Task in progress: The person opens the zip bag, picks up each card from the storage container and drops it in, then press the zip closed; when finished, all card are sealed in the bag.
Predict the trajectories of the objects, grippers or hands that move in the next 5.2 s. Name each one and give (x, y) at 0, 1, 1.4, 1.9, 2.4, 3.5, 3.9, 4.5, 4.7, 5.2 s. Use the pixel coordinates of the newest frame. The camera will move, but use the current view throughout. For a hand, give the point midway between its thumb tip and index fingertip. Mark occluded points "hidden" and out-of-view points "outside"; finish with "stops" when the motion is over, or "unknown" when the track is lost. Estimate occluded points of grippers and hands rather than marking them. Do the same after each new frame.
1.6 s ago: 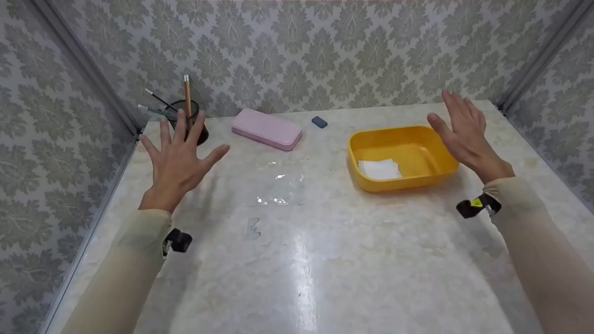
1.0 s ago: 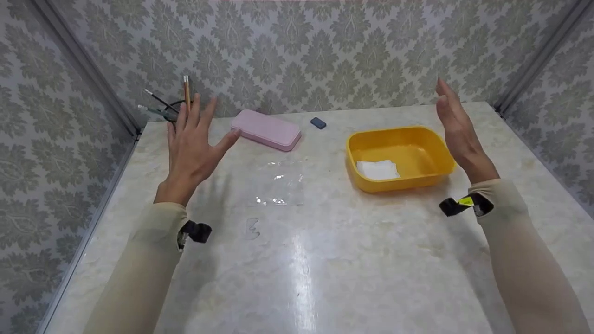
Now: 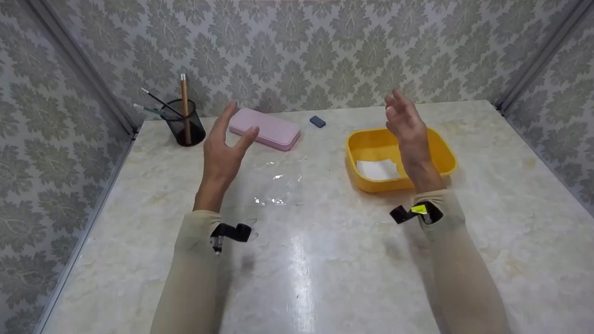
clear plastic zip bag: (270, 184) (270, 184) (270, 184) (270, 184) (285, 190) (266, 183) (266, 177) (267, 174) (268, 171) (274, 156)
left hand: (241, 114) (269, 134) (277, 144) (282, 161) (284, 171) (287, 167) (294, 168) (294, 164) stops
right hand: (385, 99) (318, 135) (305, 150) (302, 166) (298, 170) (293, 171) (295, 165) stops

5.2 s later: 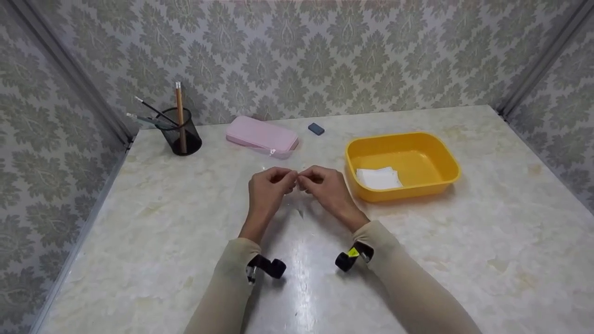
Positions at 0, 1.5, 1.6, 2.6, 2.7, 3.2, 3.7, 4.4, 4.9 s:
clear plastic zip bag: (265, 170) (267, 162) (267, 162) (269, 159) (269, 159) (271, 157) (273, 158) (277, 152) (272, 155)
right hand: (293, 175) (295, 170) (295, 170) (296, 169) (296, 169) (295, 167) (295, 168) (299, 164) (298, 164)

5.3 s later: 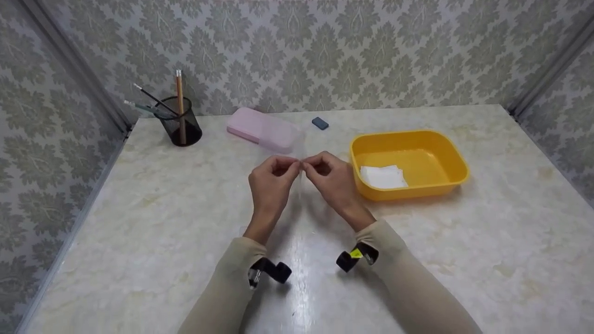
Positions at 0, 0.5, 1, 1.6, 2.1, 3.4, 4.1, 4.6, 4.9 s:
clear plastic zip bag: (281, 151) (284, 157) (282, 156) (283, 149) (291, 150) (295, 154) (295, 151) (298, 146) (303, 151)
left hand: (293, 162) (283, 162) (290, 159) (285, 156) (292, 159) (270, 156) (267, 158) (280, 150) (284, 139)
right hand: (298, 163) (309, 162) (303, 160) (310, 156) (310, 159) (304, 156) (309, 155) (310, 148) (313, 144)

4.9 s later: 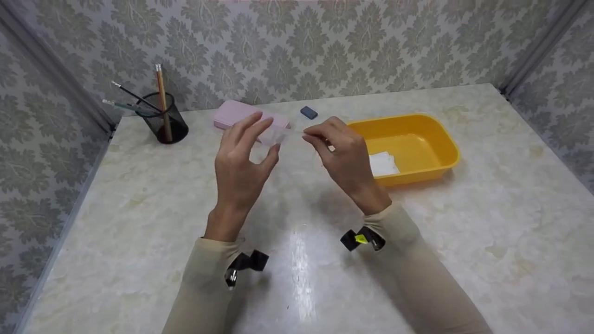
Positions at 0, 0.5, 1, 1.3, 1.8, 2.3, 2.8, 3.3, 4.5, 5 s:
clear plastic zip bag: (290, 142) (297, 142) (310, 137) (313, 137) (312, 136) (311, 136) (307, 137) (305, 136) stops
white square card: (381, 164) (381, 164) (381, 164) (381, 164) (381, 164) (381, 164) (381, 164) (369, 164) (373, 120) (348, 103)
left hand: (269, 131) (268, 130) (281, 121) (286, 128) (277, 127) (274, 126) (271, 126) stops
right hand: (299, 135) (304, 131) (323, 126) (329, 121) (347, 115) (366, 126) (355, 150) (354, 157) (375, 101) (377, 91)

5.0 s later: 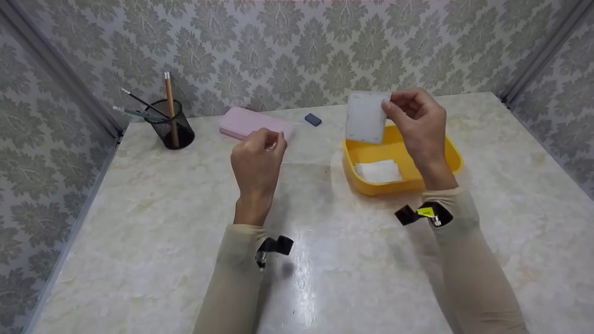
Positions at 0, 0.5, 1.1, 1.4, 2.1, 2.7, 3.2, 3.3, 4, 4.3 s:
white square card: (367, 117) (367, 110) (347, 127) (344, 133) (346, 131) (345, 109) (338, 130) (339, 133) (326, 157) (327, 157)
left hand: (274, 135) (278, 136) (282, 138) (282, 138) (287, 136) (286, 125) (283, 127) stops
right hand: (381, 100) (380, 93) (356, 111) (347, 117) (337, 123) (336, 109) (328, 121) (328, 124) (366, 112) (369, 137)

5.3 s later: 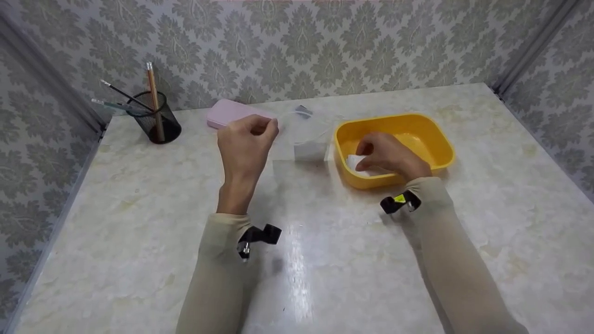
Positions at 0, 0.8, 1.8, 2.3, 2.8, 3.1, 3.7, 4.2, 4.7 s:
white square card: (364, 165) (371, 153) (363, 108) (355, 99) hidden hidden (304, 127) (303, 139) (302, 139)
right hand: (351, 161) (358, 138) (378, 90) (380, 79) (358, 90) (343, 99) (325, 114) (320, 124) (319, 127)

